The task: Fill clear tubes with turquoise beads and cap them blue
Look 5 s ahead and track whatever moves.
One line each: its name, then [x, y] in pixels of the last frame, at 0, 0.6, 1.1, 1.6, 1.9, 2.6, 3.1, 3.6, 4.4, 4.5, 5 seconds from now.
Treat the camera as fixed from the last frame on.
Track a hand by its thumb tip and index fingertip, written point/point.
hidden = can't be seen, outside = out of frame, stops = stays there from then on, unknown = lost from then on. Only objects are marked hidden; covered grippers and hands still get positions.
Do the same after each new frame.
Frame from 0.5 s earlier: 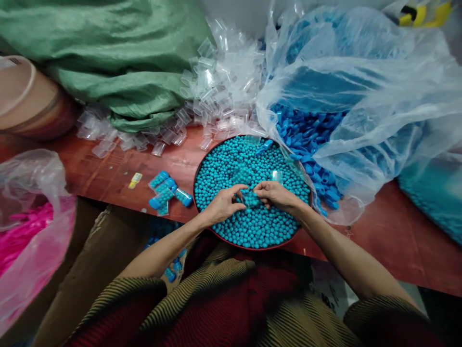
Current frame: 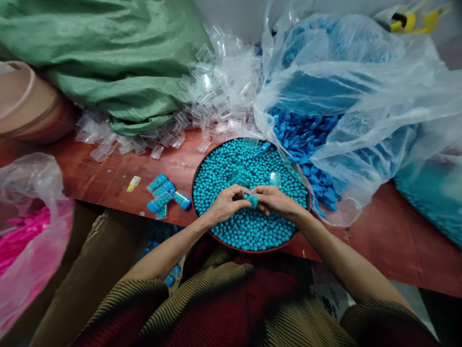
clear plastic tube: [250, 200] [247, 194] [243, 197] [237, 196] [238, 196] [243, 190] [245, 193] [244, 193] [242, 198] stops
blue cap: [265, 147] [265, 147] [265, 146] [265, 155] [263, 156] [249, 183] [252, 187] [250, 188] [249, 196] stops
left hand: [251, 204]/[251, 197] [249, 201]/[251, 196] [246, 202]/[248, 197] [244, 199]/[242, 194] [243, 199]/[243, 193] [246, 196]/[247, 191] [248, 197]/[248, 189] [247, 197]/[249, 180] [247, 201]/[247, 189] [247, 202]/[247, 189] [251, 201]/[251, 189]
right hand: [251, 195]/[252, 198] [252, 189]/[247, 191] [268, 159]/[260, 156] [262, 154]/[269, 157] [259, 159]/[262, 153] [253, 190]/[248, 179] [256, 190]/[248, 185] [256, 189]/[255, 194] [261, 193]/[254, 182] [259, 191]/[253, 177] [237, 213]/[245, 183]

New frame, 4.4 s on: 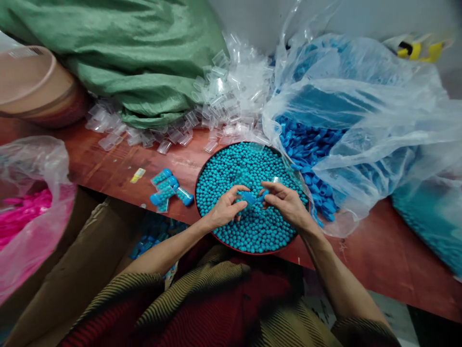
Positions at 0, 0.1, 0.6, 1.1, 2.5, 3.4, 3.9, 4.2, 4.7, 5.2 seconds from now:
clear plastic tube: [243, 200] [243, 200] [245, 200] [234, 199] [187, 179] stops
blue cap: [250, 199] [250, 198] [250, 196] [235, 195] [185, 174] stops
clear plastic tube: hidden hidden hidden hidden [236, 184] [240, 186] [241, 187] [240, 187] [242, 185] [244, 189]
blue cap: hidden hidden hidden hidden hidden hidden hidden hidden [265, 179] [250, 187]
handful of blue caps: hidden hidden hidden hidden [309, 145] [284, 168] [277, 169] stops
left hand: [248, 203]/[248, 192] [248, 204]/[249, 192] [253, 203]/[253, 192] [239, 197]/[239, 191] [240, 184]/[237, 178] [245, 189]/[244, 184] [246, 190]/[246, 185] [246, 190]/[246, 186] [248, 185]/[246, 183] [249, 192]/[248, 190]
right hand: [262, 196]/[256, 185] [261, 194]/[256, 181] [238, 214]/[248, 186] [234, 213]/[241, 185] [305, 141]/[310, 134] [280, 156]/[277, 156] [273, 184]/[271, 186] [271, 186]/[275, 186] [260, 183]/[257, 178] [254, 192]/[246, 180]

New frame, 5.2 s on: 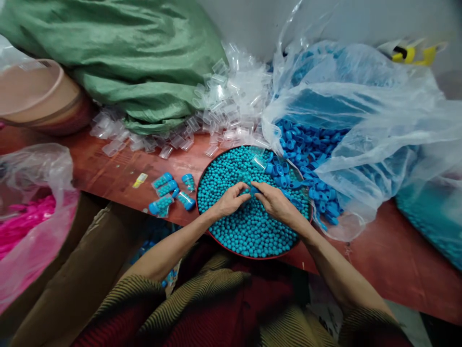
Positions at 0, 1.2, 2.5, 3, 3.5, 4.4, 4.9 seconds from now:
clear plastic tube: [246, 192] [248, 196] [246, 200] [244, 203] [220, 206] [176, 213] [176, 213]
blue cap: [253, 190] [254, 195] [250, 196] [246, 199] [222, 207] [177, 223] [177, 223]
left hand: [251, 195]/[250, 193] [253, 202]/[255, 186] [250, 204]/[252, 188] [248, 202]/[251, 195] [206, 189]/[209, 184] [251, 191]/[251, 187] [250, 190]/[252, 190]
right hand: [257, 194]/[248, 183] [258, 197]/[253, 192] [239, 217]/[249, 188] [234, 217]/[245, 191] [272, 179]/[268, 177] [271, 177]/[271, 179] [270, 180]/[270, 185]

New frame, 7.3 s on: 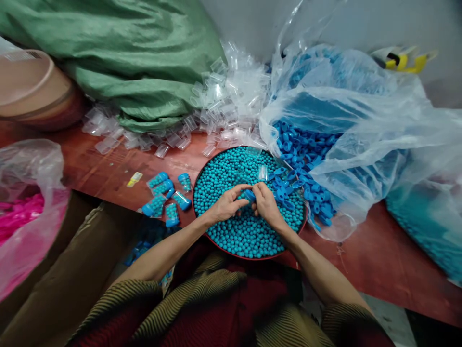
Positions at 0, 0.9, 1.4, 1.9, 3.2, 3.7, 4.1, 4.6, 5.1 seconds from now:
clear plastic tube: [243, 196] [241, 196] [239, 198] [241, 196] [165, 186] stops
blue cap: [250, 195] [247, 194] [245, 195] [245, 192] [174, 180] stops
left hand: [249, 201]/[252, 188] [248, 201]/[250, 186] [246, 198]/[246, 190] [245, 199]/[246, 187] [224, 184]/[224, 178] [246, 184]/[242, 178] [247, 187]/[245, 181] [244, 186]/[246, 182] [243, 186]/[240, 184]
right hand: [252, 186]/[251, 193] [253, 199]/[251, 201] [256, 204]/[248, 195] [243, 210]/[243, 186] [282, 189]/[277, 186] [277, 171]/[274, 172] [270, 196]/[267, 200] [260, 181]/[256, 175] [260, 185]/[254, 180]

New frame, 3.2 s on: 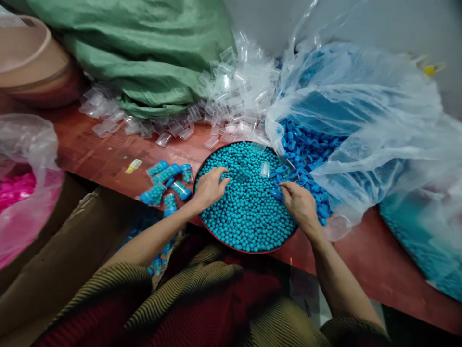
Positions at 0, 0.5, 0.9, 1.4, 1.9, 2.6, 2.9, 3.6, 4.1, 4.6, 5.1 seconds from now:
clear plastic tube: [240, 175] [243, 175] [245, 178] [244, 177] [241, 176] [242, 183] [241, 183] [227, 184] [237, 187] stops
blue cap: hidden hidden hidden hidden hidden hidden [255, 177] [252, 185] [244, 184] stops
left hand: [226, 178]/[226, 172] [247, 180]/[243, 174] [248, 184]/[247, 177] [246, 182]/[247, 178] [244, 182]/[242, 180] [242, 185]/[242, 184] [242, 187]/[242, 185] [233, 186]/[231, 184] [241, 190]/[242, 183] [244, 192]/[244, 178] [246, 191]/[247, 178]
right hand: [282, 187]/[278, 185] [278, 169]/[275, 170] [270, 194]/[267, 197] [262, 178]/[258, 173] [261, 182]/[256, 177] [255, 186]/[246, 181] [257, 180]/[251, 173] [257, 193]/[249, 191] [250, 189]/[244, 183] [254, 191]/[247, 186] [252, 194]/[246, 190]

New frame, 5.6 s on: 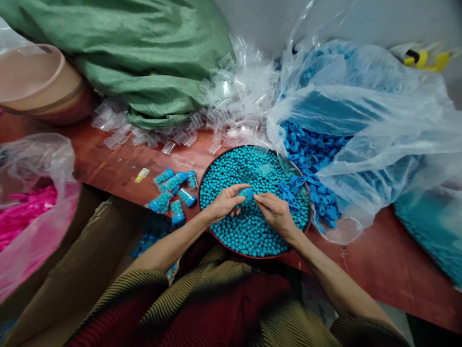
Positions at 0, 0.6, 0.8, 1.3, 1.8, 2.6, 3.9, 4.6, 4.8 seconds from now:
clear plastic tube: [242, 196] [244, 197] [245, 193] [244, 201] [191, 182] [178, 189] stops
blue cap: [248, 194] [250, 194] [248, 189] [246, 197] [222, 191] [185, 182] stops
clear plastic tube: hidden hidden hidden hidden [247, 174] [249, 176] [248, 176] [248, 188] [248, 189]
blue cap: hidden hidden hidden hidden hidden [266, 188] [255, 175] [254, 187] [254, 188]
left hand: [249, 198]/[251, 186] [251, 201]/[251, 189] [252, 199]/[251, 182] [250, 199]/[250, 195] [200, 176]/[201, 169] [254, 181]/[251, 174] [255, 181]/[253, 176] [255, 191]/[256, 183] [255, 192]/[255, 184]
right hand: [256, 201]/[248, 198] [255, 194]/[251, 184] [239, 212]/[246, 182] [233, 214]/[242, 189] [276, 188]/[272, 187] [271, 182]/[267, 178] [261, 178]/[257, 177] [261, 192]/[256, 194] [261, 187]/[259, 175]

